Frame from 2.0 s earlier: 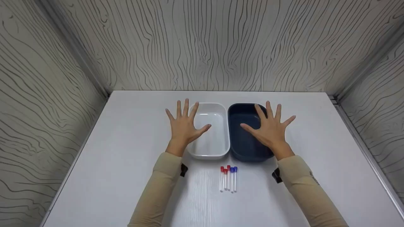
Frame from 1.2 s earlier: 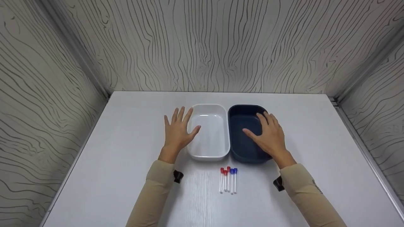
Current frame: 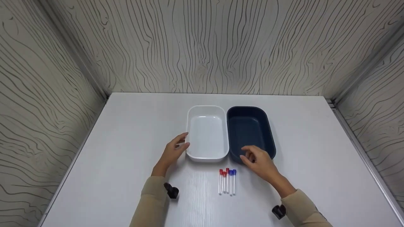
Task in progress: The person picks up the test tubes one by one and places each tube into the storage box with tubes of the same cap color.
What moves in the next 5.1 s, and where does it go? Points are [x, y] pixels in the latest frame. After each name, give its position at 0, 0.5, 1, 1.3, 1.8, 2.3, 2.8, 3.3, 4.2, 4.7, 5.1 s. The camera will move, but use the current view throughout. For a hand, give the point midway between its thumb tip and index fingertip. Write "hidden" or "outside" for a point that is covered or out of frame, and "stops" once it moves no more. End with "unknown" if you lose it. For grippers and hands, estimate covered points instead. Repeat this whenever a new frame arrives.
blue-capped test tube: [234, 182] [234, 182] [234, 182] [234, 182] [234, 182] [234, 182] [236, 181] [235, 180] [224, 164] [219, 157] [215, 151]
right hand: [246, 159] [242, 172] [239, 185] [238, 186] [239, 186] [239, 186] [240, 187] [238, 185] [227, 170] [222, 162] [219, 156]

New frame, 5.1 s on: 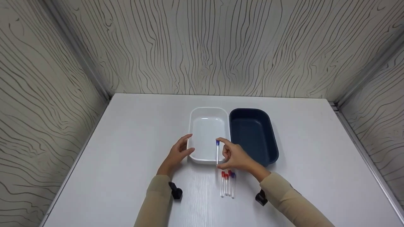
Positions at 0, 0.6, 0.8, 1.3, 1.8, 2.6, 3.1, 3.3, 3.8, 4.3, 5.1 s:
blue-capped test tube: [217, 153] [213, 146] [211, 145] [208, 146] [204, 145] [202, 146] [202, 148] stops
right hand: [221, 159] [216, 152] [215, 151] [212, 151] [208, 150] [206, 152] [206, 154] [206, 154] [207, 155] [206, 154] [210, 151]

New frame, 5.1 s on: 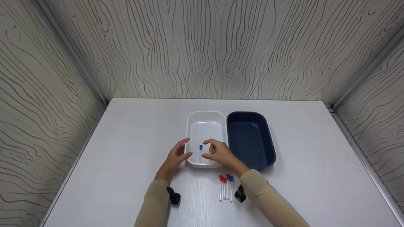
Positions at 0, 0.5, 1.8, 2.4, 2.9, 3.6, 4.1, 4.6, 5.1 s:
right hand: [207, 155] [216, 158] [229, 177] [234, 186] [236, 192] stops

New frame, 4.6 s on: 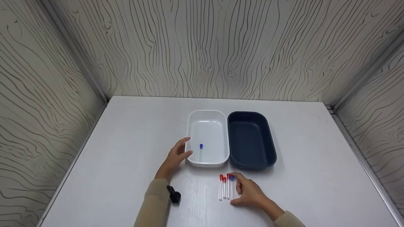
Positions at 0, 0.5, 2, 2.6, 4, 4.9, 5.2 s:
blue-capped test tube: [232, 189] [232, 189] [221, 178] [215, 167] [209, 149] [204, 147] [202, 146]
right hand: [236, 193] [236, 193] [224, 182] [218, 172] [213, 154] [208, 152] [206, 151]

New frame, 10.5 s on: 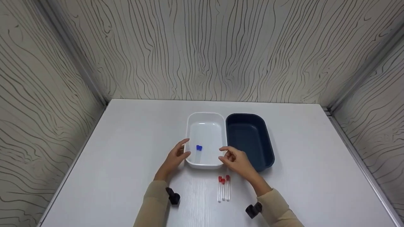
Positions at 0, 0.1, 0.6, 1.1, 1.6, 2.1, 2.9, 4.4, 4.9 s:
left hand: [194, 151] [194, 151] [194, 151] [195, 150] [192, 148] [189, 146] [206, 164] [222, 192] [224, 191]
right hand: [224, 159] [227, 159] [242, 158] [258, 156] [273, 160] stops

